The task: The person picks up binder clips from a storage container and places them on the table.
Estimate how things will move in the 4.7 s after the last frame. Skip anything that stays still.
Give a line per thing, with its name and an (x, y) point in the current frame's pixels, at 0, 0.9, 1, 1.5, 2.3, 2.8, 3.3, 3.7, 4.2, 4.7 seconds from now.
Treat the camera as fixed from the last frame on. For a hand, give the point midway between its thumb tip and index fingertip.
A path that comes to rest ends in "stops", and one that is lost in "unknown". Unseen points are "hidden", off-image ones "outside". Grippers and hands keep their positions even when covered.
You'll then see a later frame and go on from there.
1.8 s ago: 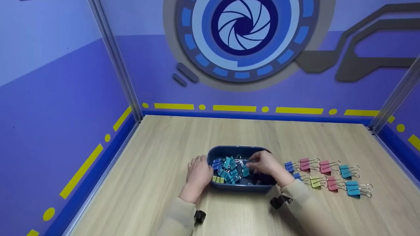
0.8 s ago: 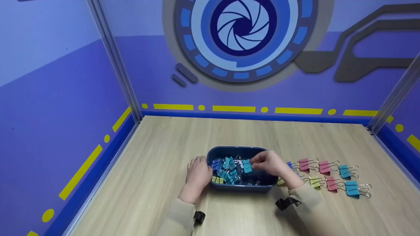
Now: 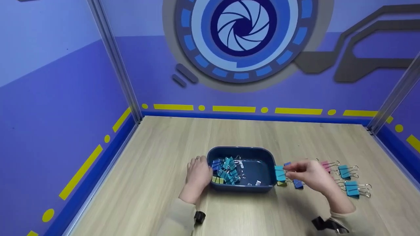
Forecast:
teal binder clip: (280, 174) (286, 199) stops
teal binder clip: (234, 174) (234, 174) (234, 174) (234, 174) (234, 174) (234, 174) (234, 174) (234, 173) (239, 174) (243, 168)
right hand: (286, 175) (293, 198) (292, 199) (292, 199) (288, 173) (253, 172) (241, 173) (240, 175) (245, 173) (250, 167)

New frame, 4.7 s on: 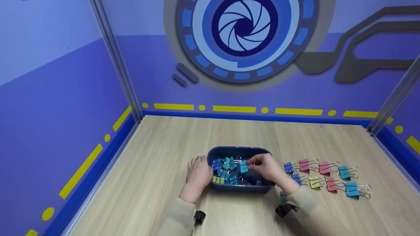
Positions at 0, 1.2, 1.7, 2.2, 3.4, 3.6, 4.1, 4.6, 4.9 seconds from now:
teal binder clip: (243, 168) (301, 185) (312, 199) (302, 199) stops
right hand: (250, 167) (307, 185) (318, 199) (309, 198) (287, 172) (271, 170) (247, 176) (239, 182) (238, 182)

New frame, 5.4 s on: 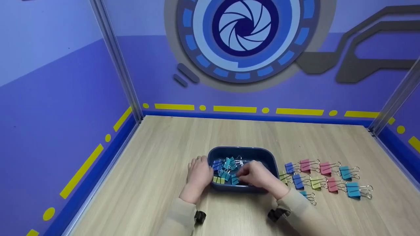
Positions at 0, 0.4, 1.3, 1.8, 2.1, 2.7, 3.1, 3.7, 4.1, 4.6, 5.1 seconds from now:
teal binder clip: (235, 180) (236, 174) (261, 170) (284, 173) (299, 178) (325, 194) (321, 201) stops
right hand: (239, 179) (242, 175) (268, 171) (291, 174) (306, 178) (330, 194) (327, 201) (326, 201) (326, 193) (295, 172) (254, 168)

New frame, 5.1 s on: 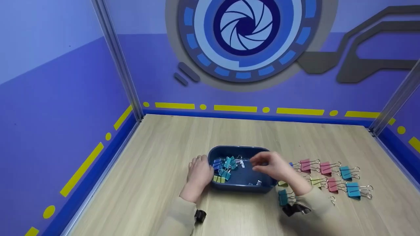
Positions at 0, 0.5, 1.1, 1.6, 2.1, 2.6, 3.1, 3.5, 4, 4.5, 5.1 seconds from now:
yellow binder clip: (219, 180) (219, 180) (219, 180) (219, 179) (220, 176) (230, 169) (257, 166) (290, 169) (330, 183) (342, 203) (340, 205)
right hand: (254, 167) (227, 172) (224, 178) (224, 179) (225, 175) (237, 168) (265, 165) (298, 169) (336, 183) (347, 203) (344, 204)

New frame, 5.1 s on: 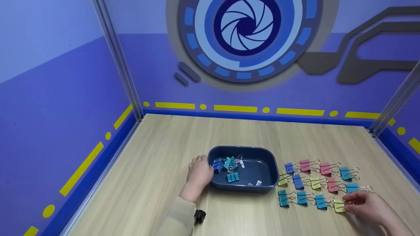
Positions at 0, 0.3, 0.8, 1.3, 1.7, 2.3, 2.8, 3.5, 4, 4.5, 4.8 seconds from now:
teal binder clip: (233, 177) (233, 177) (233, 177) (233, 177) (233, 177) (235, 180) (235, 180) (247, 170) (266, 175) (278, 199) (269, 205)
right hand: (344, 205) (340, 191) (290, 170) (247, 172) (236, 174) (240, 177) (239, 179) (253, 169) (272, 174) (282, 197) (275, 203)

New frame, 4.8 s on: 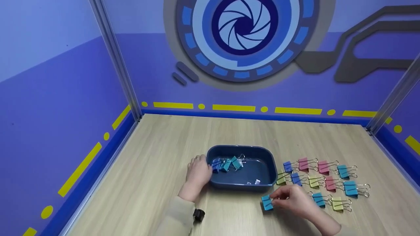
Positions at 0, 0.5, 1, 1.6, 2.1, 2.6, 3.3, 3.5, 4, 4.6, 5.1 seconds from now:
teal binder clip: (236, 163) (236, 163) (236, 163) (236, 163) (236, 163) (236, 163) (237, 165) (237, 165) (241, 161) (263, 155) (281, 154)
right hand: (273, 202) (271, 202) (272, 200) (273, 169) (256, 156) (245, 156) (243, 163) (243, 164) (247, 161) (270, 155) (287, 155)

